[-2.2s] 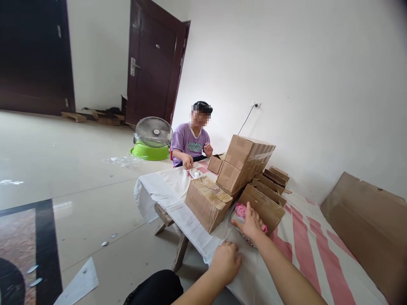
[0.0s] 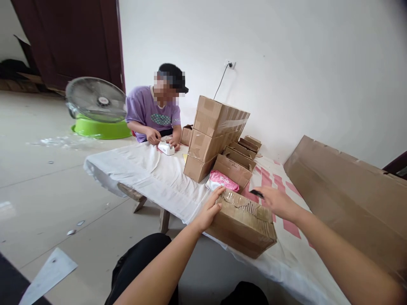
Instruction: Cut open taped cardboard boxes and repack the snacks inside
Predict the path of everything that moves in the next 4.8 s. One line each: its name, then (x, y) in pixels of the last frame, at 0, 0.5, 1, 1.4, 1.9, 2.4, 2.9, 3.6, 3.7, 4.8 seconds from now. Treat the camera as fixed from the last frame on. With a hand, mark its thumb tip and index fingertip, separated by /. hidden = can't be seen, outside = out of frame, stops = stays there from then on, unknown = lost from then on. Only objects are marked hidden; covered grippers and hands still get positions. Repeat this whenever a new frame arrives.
cardboard box with torn taped flaps: (242, 224) (243, 228) (242, 227) (243, 228) (246, 230) (247, 232) (248, 235) (249, 238) (249, 238) (245, 230)
green utility knife: (262, 196) (264, 200) (307, 233) (295, 257) (298, 260) (304, 263) stops
left hand: (221, 204)/(226, 189) (221, 204)/(224, 190) (221, 201)/(223, 195) (224, 205)/(223, 201) (232, 221)/(225, 190) (229, 212)/(231, 202) (230, 209)/(234, 201) (230, 209)/(236, 195) (230, 209)/(236, 195) (228, 207)/(231, 195)
right hand: (265, 198)/(252, 192) (243, 204)/(236, 206) (285, 225)/(275, 225) (285, 247)/(277, 242) (252, 225)/(252, 214) (245, 225)/(250, 217) (242, 204)/(234, 203) (247, 207)/(241, 209) (248, 208)/(242, 210) (301, 238)/(304, 242)

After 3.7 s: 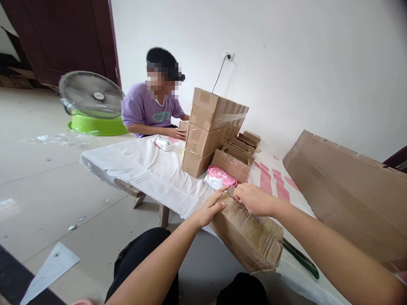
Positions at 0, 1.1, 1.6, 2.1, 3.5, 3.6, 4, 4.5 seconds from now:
cardboard box with torn taped flaps: (245, 231) (245, 224) (245, 221) (248, 228) (245, 223) stops
left hand: (226, 204)/(232, 189) (225, 202)/(228, 190) (225, 200)/(227, 196) (225, 216)/(226, 218) (227, 219)/(230, 219) stops
right hand: (244, 202)/(239, 204) (297, 231)/(300, 234) (318, 290)/(327, 298) (327, 291)/outside (264, 216)/(264, 213) (272, 221)/(268, 216) (278, 216)/(278, 228) (280, 226)/(276, 217)

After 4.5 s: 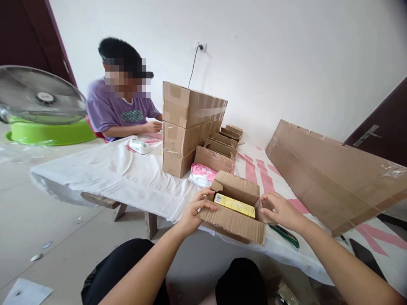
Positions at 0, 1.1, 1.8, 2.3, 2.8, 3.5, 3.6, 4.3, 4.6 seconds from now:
cardboard box with torn taped flaps: (233, 212) (228, 220) (204, 191) (207, 192) (207, 192) (207, 192) (207, 192) (211, 186) (211, 187)
yellow snack box: (235, 206) (231, 199) (247, 216) (257, 212) (268, 208) (280, 214) (269, 224) (246, 230) (238, 234)
left hand: (214, 210)/(216, 211) (205, 226)/(199, 185) (176, 202)/(165, 188) (197, 237)/(207, 222) (239, 221)/(232, 201) unknown
right hand: (262, 209)/(259, 202) (239, 207)/(239, 190) (248, 223)/(256, 215) unknown

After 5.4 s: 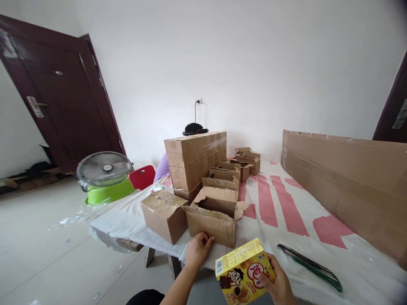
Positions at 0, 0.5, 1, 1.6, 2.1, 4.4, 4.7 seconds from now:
cardboard box with torn taped flaps: (212, 219) (213, 219) (214, 216) (216, 202) (213, 199) (218, 184) (218, 184)
yellow snack box: (245, 273) (241, 276) (254, 266) (232, 203) (222, 192) hidden (224, 172)
left hand: (210, 237)/(207, 244) (211, 237)/(207, 245) (211, 233)/(208, 240) (211, 218)/(209, 222) (209, 222)/(203, 212) unknown
right hand: (259, 271)/(259, 256) (260, 271)/(259, 257) (259, 270)/(258, 256) (248, 248)/(248, 243) (217, 236)/(224, 226) (244, 188)/(246, 185) (251, 204)/(254, 199)

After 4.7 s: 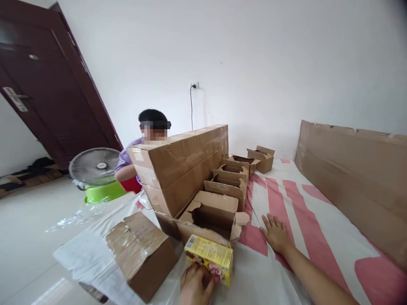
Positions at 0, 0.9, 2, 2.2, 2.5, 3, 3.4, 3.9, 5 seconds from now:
green utility knife: outside outside outside outside outside outside outside outside (203, 270)
yellow snack box: (209, 258) (218, 230) (217, 220) stops
taped small cardboard box: (141, 254) (141, 254) (141, 254) (141, 254) (141, 254) (209, 257) (209, 260) (210, 287) outside
left hand: (212, 275)/(210, 279) (222, 248)/(219, 242) outside/(212, 300) outside (89, 276)/(94, 264) (161, 270)/(174, 271) (168, 276)/(180, 270) (164, 276)/(177, 286) (182, 289)/(184, 281)
right hand: (260, 227)/(263, 217) (267, 241)/(271, 230) outside/(234, 302) outside/(234, 303) outside/(234, 304) outside/(237, 302) (237, 304)/(249, 271) outside (199, 255)/(190, 244)

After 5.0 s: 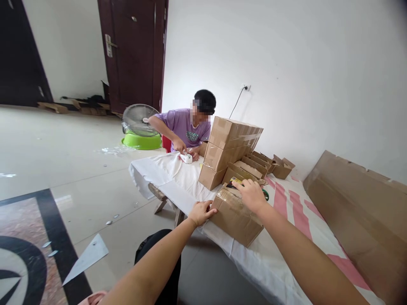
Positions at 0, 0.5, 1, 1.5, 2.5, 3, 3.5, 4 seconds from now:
green utility knife: (253, 190) (273, 205) (291, 225) (285, 227) (300, 265) (307, 282) stops
taped small cardboard box: (237, 216) (240, 218) (248, 225) (248, 225) (249, 226) (254, 229) stops
left hand: (218, 208)/(214, 209) (218, 208)/(215, 207) (218, 209)/(215, 209) (222, 205)/(220, 187) (246, 211)/(248, 199) (268, 226)/(267, 224) (271, 224)/(270, 226) (271, 226)/(270, 228)
right hand: (242, 190)/(234, 184) (260, 206)/(252, 204) (280, 222)/(267, 215) (273, 224)/(260, 216) unknown

